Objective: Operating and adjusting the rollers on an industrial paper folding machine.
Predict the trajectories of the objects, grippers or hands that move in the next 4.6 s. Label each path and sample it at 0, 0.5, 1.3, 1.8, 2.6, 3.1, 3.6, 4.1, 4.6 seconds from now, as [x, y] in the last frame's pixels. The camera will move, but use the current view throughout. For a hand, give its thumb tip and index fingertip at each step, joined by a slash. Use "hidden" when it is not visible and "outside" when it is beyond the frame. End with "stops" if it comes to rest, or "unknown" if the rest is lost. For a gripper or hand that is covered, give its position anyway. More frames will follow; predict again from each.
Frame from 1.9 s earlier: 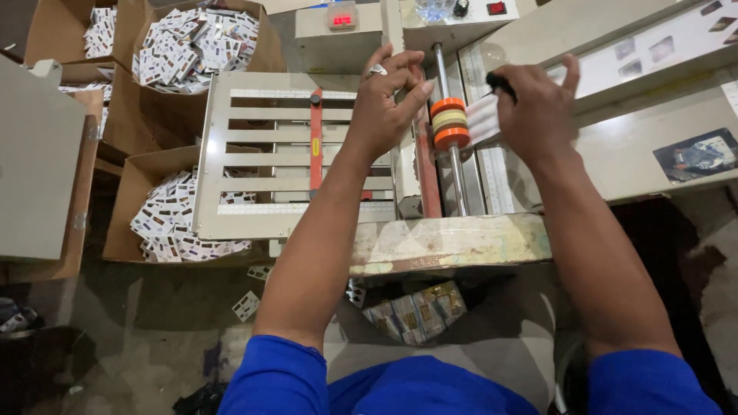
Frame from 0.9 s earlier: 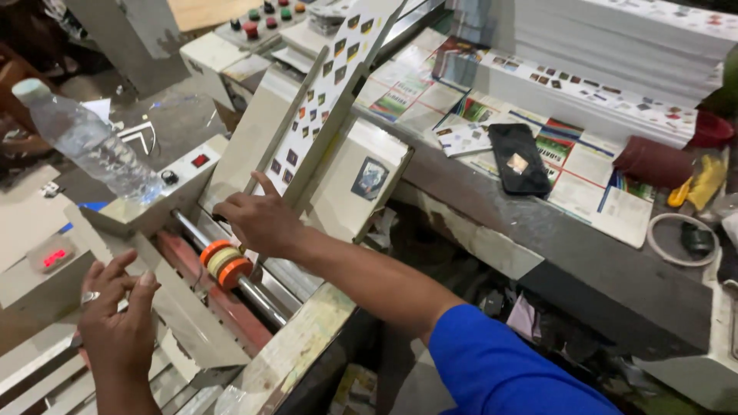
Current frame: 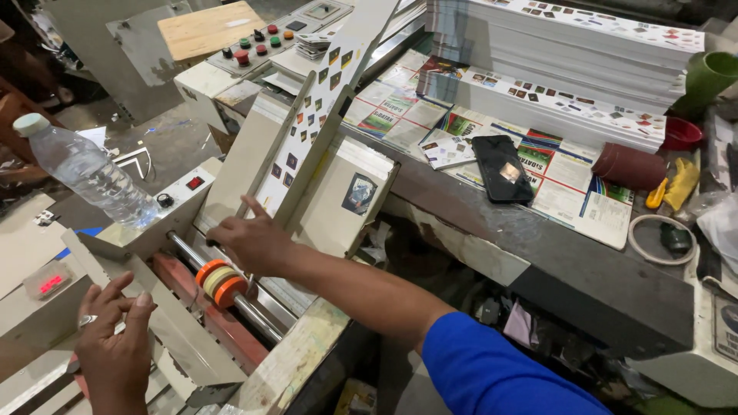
small black cloth: [212, 241] [208, 240] [231, 255] [232, 262] [234, 261] stops
left hand: [143, 302]/[154, 316] [145, 300]/[154, 313] [158, 282]/[160, 291] [162, 285]/[167, 295] stops
right hand: [229, 242]/[213, 236] [223, 245]/[206, 237] [238, 264]/[222, 255] [237, 267]/[223, 262] [243, 266]/[226, 261] [242, 267]/[227, 263] stops

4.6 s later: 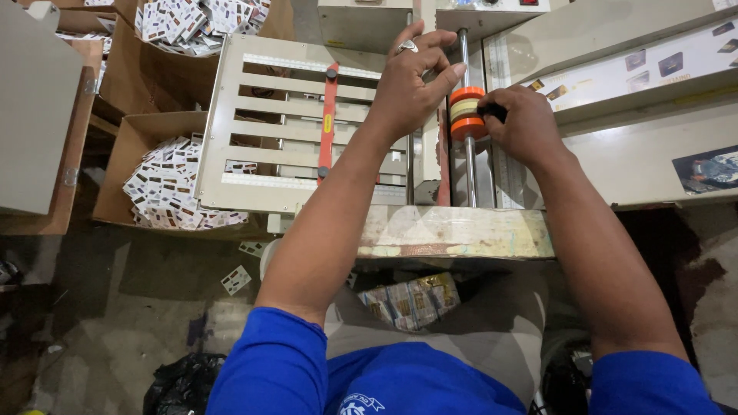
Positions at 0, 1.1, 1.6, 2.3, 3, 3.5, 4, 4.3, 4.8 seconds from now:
small black cloth: [492, 111] [492, 111] [492, 110] [495, 82] [485, 82] [504, 75] [486, 104] stops
left hand: [458, 73]/[446, 88] [458, 72]/[446, 87] [457, 73]/[446, 85] [471, 98]/[480, 58] [468, 88]/[458, 88] [469, 74]/[463, 73] [468, 79]/[462, 79] stops
right hand: [493, 122]/[485, 106] [493, 121]/[486, 106] [494, 122]/[486, 104] [504, 89]/[507, 63] [474, 97]/[478, 67] [502, 86]/[498, 64] [489, 112]/[484, 97] stops

